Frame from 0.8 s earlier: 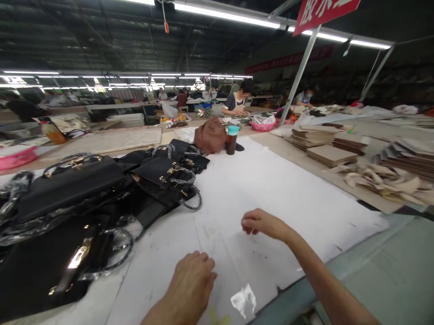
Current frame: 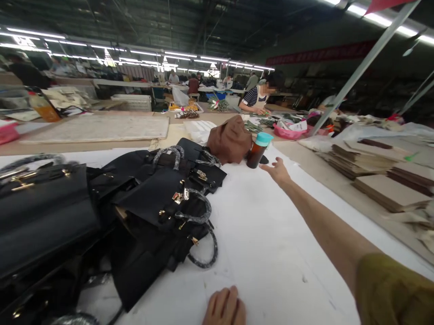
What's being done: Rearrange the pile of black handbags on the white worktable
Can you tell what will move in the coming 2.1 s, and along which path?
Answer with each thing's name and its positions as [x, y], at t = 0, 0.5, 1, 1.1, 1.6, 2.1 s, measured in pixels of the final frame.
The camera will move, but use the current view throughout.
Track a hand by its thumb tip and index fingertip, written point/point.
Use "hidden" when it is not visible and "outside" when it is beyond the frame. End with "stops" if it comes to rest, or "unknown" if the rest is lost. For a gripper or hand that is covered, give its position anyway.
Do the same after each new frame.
tea bottle with turquoise lid: [258, 151] [257, 149] [262, 152] [266, 157] outside hidden
right hand: [264, 162]/[274, 157] [258, 141]/[263, 138] [260, 147]/[269, 143] [262, 151]/[271, 146] outside/[307, 291] unknown

